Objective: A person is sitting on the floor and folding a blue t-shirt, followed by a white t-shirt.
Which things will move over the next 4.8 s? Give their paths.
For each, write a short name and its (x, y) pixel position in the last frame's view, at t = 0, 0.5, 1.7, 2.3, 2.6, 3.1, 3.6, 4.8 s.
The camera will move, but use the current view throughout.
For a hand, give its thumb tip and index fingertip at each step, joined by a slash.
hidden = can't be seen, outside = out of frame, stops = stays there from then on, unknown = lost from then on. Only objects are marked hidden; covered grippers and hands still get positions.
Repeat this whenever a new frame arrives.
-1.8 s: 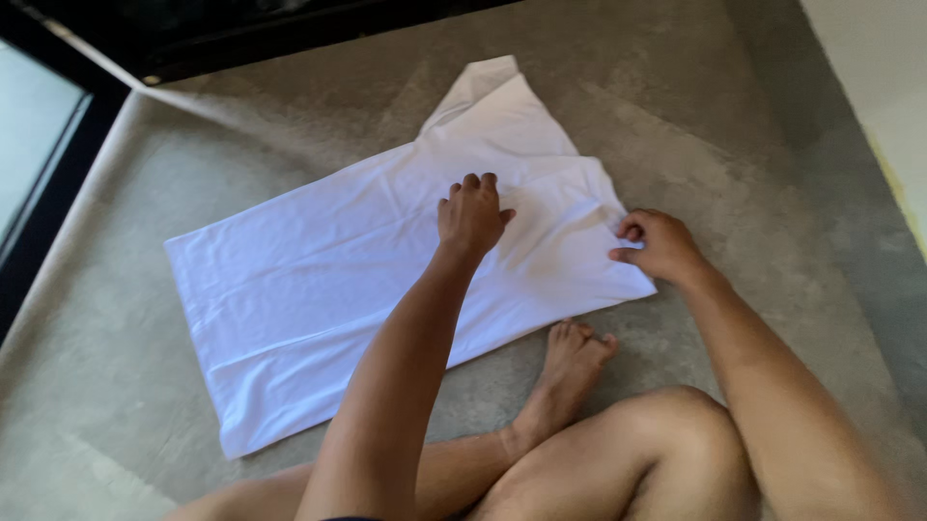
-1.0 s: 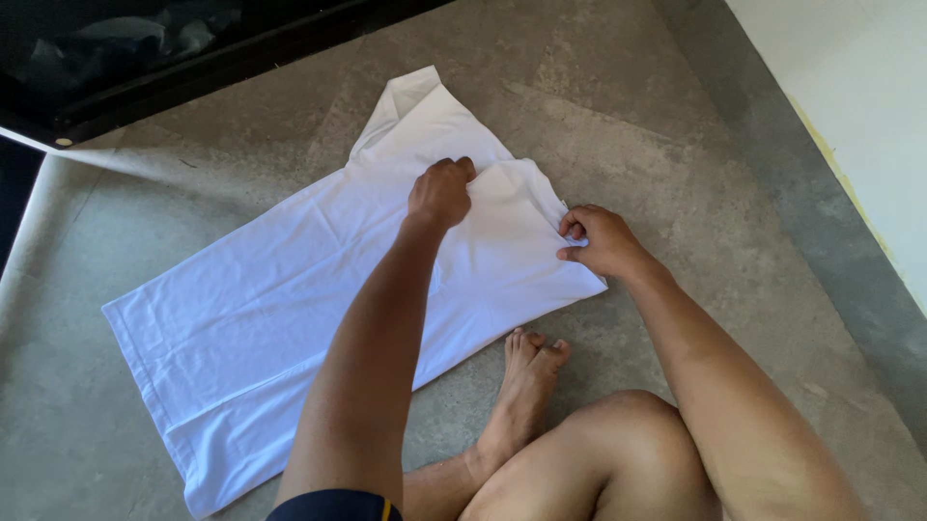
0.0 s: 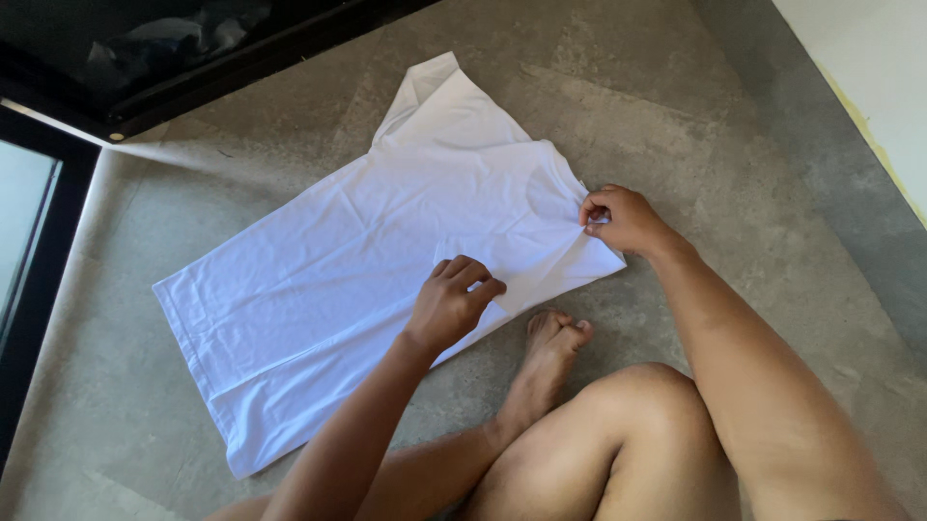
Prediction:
left hand: (494, 286)/(495, 292) (487, 294)/(487, 285) (556, 270)/(550, 262) (382, 376)/(382, 350) (259, 472)/(269, 443) (245, 518)/(238, 504) (251, 461)/(238, 448) (270, 479)/(250, 444)
right hand: (586, 232)/(586, 223) (585, 235)/(581, 225) (579, 221)/(582, 210) (568, 236)/(580, 204) (578, 255)/(577, 203) (613, 281)/(601, 261) (603, 272)/(608, 231) (626, 252)/(634, 242)

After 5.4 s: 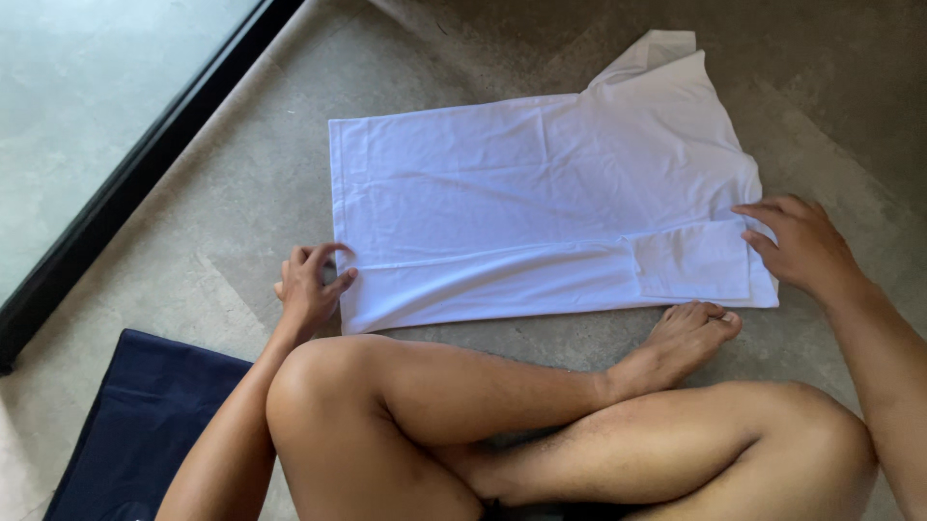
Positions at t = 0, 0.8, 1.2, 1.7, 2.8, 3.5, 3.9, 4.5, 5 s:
white t-shirt: (550, 205) (548, 204) (550, 202) (554, 208) (543, 216) (556, 233) stops
left hand: (353, 272)/(348, 253) (347, 264)/(343, 262) (369, 274)/(356, 247) (338, 188)/(327, 146) (329, 154)/(332, 139) (354, 242)/(369, 213) (358, 240)/(357, 229) (353, 242)/(351, 239) (358, 250)/(343, 222)
right hand: (749, 236)/(736, 210) (731, 213)/(727, 209) (724, 224)/(743, 189) (720, 159)/(722, 125) (688, 167)/(666, 154) (674, 234)/(666, 199) (649, 207)/(653, 174) (745, 233)/(760, 191) (745, 216)/(762, 208)

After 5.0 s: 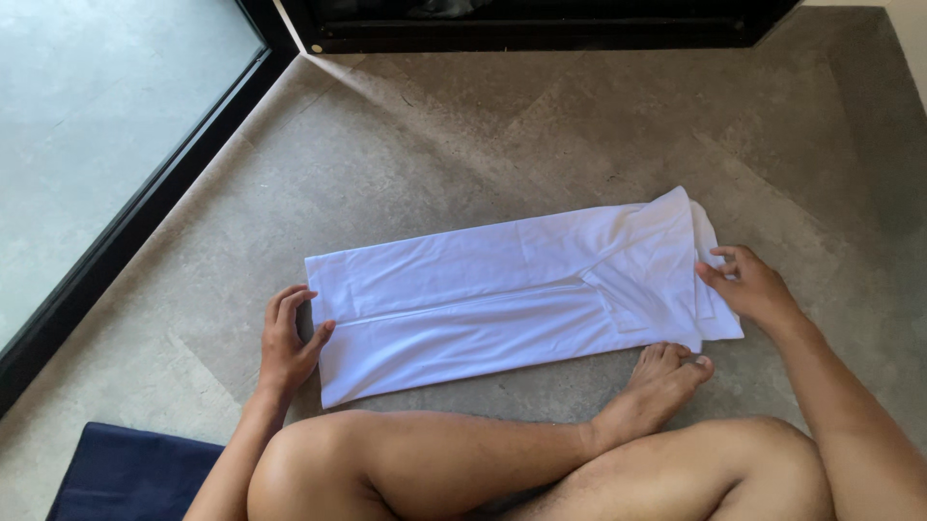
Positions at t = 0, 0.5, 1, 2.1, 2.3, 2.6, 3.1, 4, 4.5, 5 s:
left hand: (330, 323)/(313, 296) (327, 321)/(317, 302) (326, 320)/(320, 308) (314, 320)/(315, 316) (315, 320)/(315, 317) (315, 320)/(315, 317) (315, 319)/(314, 316) (406, 281)/(393, 273) (579, 237)/(569, 242) (598, 263)/(599, 229)
right hand: (698, 265)/(713, 255) (672, 187)/(699, 173) (688, 192)/(696, 174) (672, 336)/(667, 284) (704, 312)/(669, 291) (684, 265)/(671, 262) (651, 233)/(675, 210) (675, 262)/(681, 253) (674, 253)/(675, 250) (673, 257)/(687, 253)

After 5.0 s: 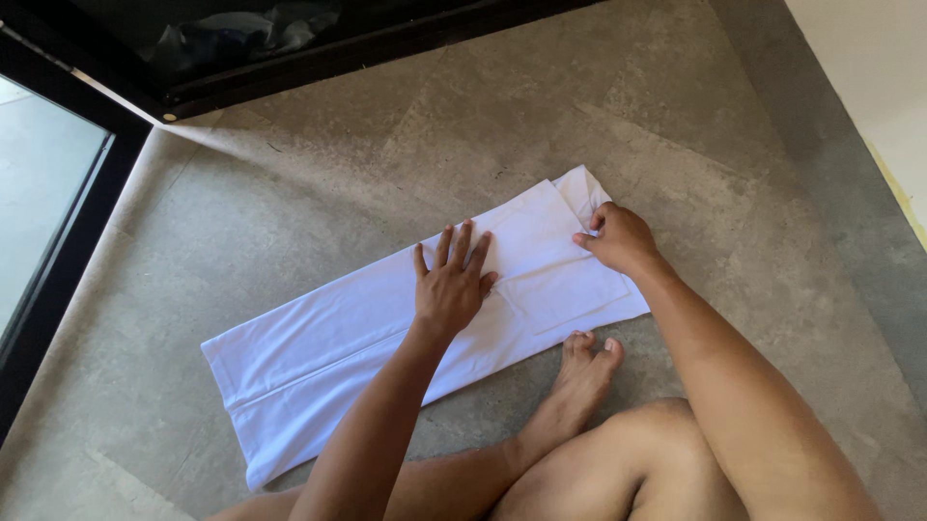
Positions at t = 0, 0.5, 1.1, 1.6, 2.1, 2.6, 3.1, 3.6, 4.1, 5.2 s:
white t-shirt: (435, 316) (441, 311) (436, 315) (401, 339) (357, 371) (331, 382) (339, 373) (348, 372) (330, 393) (370, 365)
left hand: (493, 274)/(488, 237) (355, 356)/(345, 300) (241, 457)/(231, 468) (268, 476)/(252, 492) (243, 488)/(234, 503) (202, 496)/(174, 495) (207, 493)/(183, 493) (211, 495)/(187, 495) (232, 498)/(194, 490) (263, 479)/(245, 460)
right hand: (579, 241)/(593, 232) (582, 243)/(595, 229) (588, 250)/(592, 208) (346, 314)/(312, 299) (239, 370)/(207, 382) (191, 375)/(183, 384) (218, 409)/(179, 425) (232, 406)/(212, 410) (209, 400)/(212, 409) (233, 345)/(209, 329)

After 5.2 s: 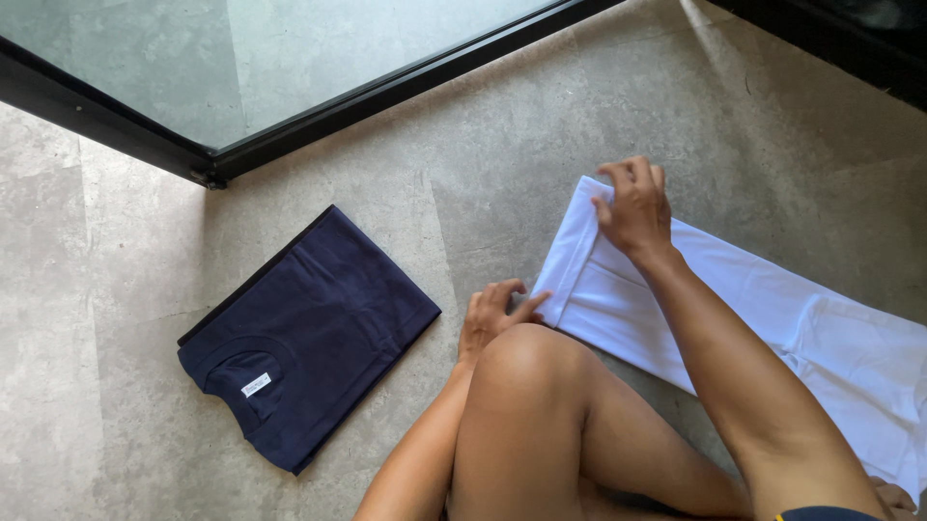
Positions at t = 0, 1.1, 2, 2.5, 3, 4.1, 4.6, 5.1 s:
white t-shirt: (746, 333) (771, 340) (856, 384) (845, 376) (834, 371) (836, 371) (847, 373) (867, 389)
left hand: (541, 317)/(546, 293) (551, 321)/(528, 290) outside (773, 276)/(796, 262) (865, 347)/(881, 348) (909, 344)/(922, 336) outside outside
right hand: (597, 203)/(602, 176) (598, 262)/(598, 269) outside (915, 447)/(912, 399) (881, 444)/(882, 436) (858, 451)/(862, 431) (888, 453)/(889, 450) outside/(924, 502)

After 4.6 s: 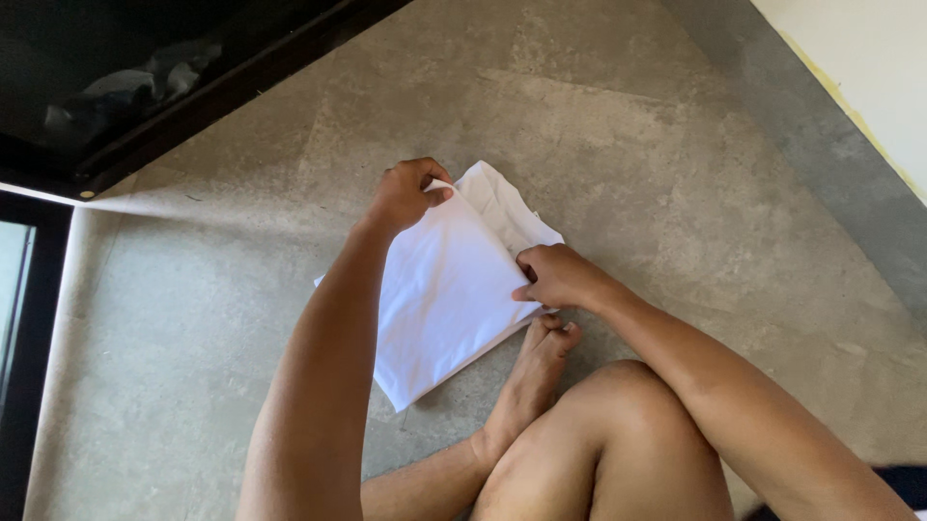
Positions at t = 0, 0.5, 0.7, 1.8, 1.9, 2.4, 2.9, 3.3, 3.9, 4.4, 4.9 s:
white t-shirt: (442, 282) (457, 279) (460, 281) (456, 282) (455, 281) (451, 283) (446, 286) (447, 283) (432, 288) (371, 305) (362, 312)
left hand: (447, 197)/(448, 185) (482, 183)/(473, 172) (483, 186)/(468, 176) (521, 231)/(511, 183) (515, 223)/(499, 167) (386, 429)/(422, 362) (394, 404)/(403, 341) (393, 369)/(412, 356) (326, 333)/(326, 348) (279, 349)/(261, 334) (313, 369)/(282, 317)
right hand: (514, 298)/(523, 284) (551, 292)/(567, 293) (556, 290)/(583, 287) (552, 287)/(579, 269) (551, 286)/(578, 265) (554, 289)/(573, 257) (568, 312)/(511, 282) (567, 291)/(522, 279) (535, 236)/(519, 226) (408, 220)/(450, 173) (412, 284)/(438, 249)

